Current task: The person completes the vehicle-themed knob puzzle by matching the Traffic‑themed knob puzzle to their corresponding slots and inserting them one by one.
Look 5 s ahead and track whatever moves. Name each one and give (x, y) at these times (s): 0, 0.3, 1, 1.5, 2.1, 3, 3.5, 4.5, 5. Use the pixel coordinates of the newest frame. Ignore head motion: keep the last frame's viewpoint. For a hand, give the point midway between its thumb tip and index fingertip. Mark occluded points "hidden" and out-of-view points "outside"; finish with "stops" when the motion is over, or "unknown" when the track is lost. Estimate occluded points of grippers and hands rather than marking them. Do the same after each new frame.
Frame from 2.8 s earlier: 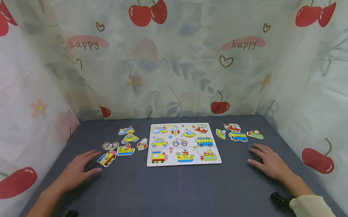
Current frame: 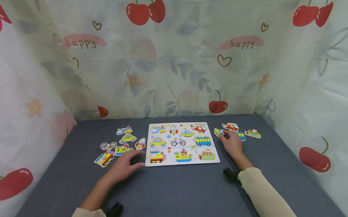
yellow-green UFO puzzle piece: (219, 133) (219, 133) (218, 132) (218, 133) (216, 130) (207, 130) (201, 131) (194, 133) (190, 133)
right hand: (220, 132) (218, 132) (218, 131) (218, 130) (217, 128) (208, 127) (203, 128) (195, 129) (192, 129)

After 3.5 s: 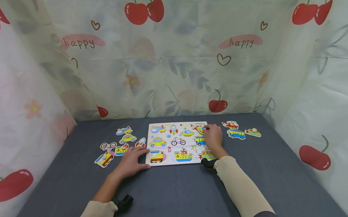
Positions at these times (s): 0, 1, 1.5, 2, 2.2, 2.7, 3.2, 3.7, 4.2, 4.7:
yellow-green UFO puzzle piece: (201, 130) (194, 132) (190, 132) stops
right hand: (203, 127) (195, 128) (192, 129) (189, 129) (188, 129) (187, 128) (187, 129) (186, 129) (187, 129) (192, 128)

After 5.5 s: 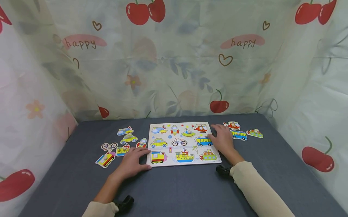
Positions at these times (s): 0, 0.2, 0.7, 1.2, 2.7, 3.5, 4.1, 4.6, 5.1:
blue and yellow bus puzzle piece: (239, 135) (239, 135) (239, 135) (239, 135) (237, 137) (228, 138) (220, 139) (214, 141) (209, 141)
right hand: (209, 129) (213, 129) (221, 131) (228, 132) (235, 134) (226, 135) (219, 136) (212, 137) (206, 137)

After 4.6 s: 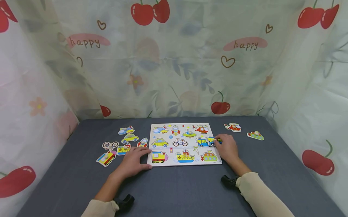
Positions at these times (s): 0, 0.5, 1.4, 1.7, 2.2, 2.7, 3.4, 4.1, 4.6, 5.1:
blue and yellow bus puzzle piece: (215, 142) (209, 142) (206, 142) stops
right hand: (213, 138) (207, 138) (203, 139) unknown

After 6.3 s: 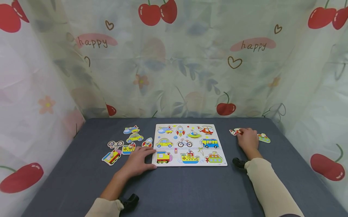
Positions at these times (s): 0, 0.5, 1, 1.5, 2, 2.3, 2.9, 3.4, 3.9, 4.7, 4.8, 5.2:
red helicopter puzzle piece: (238, 132) (236, 132) (230, 132) (223, 131) (218, 130) (214, 130) (210, 130) (207, 129) stops
right hand: (237, 131) (237, 131) (230, 131) (223, 130) (218, 129) (214, 128) (211, 129) (207, 128) stops

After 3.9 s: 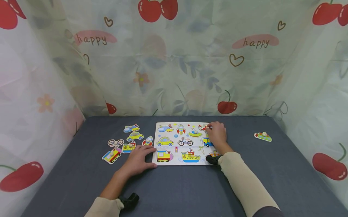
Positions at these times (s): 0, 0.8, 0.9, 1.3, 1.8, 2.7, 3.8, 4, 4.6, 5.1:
right hand: (206, 126) (206, 126) (206, 126) (206, 126) (210, 126) (232, 128) (254, 133) (256, 133) (257, 135) (259, 138)

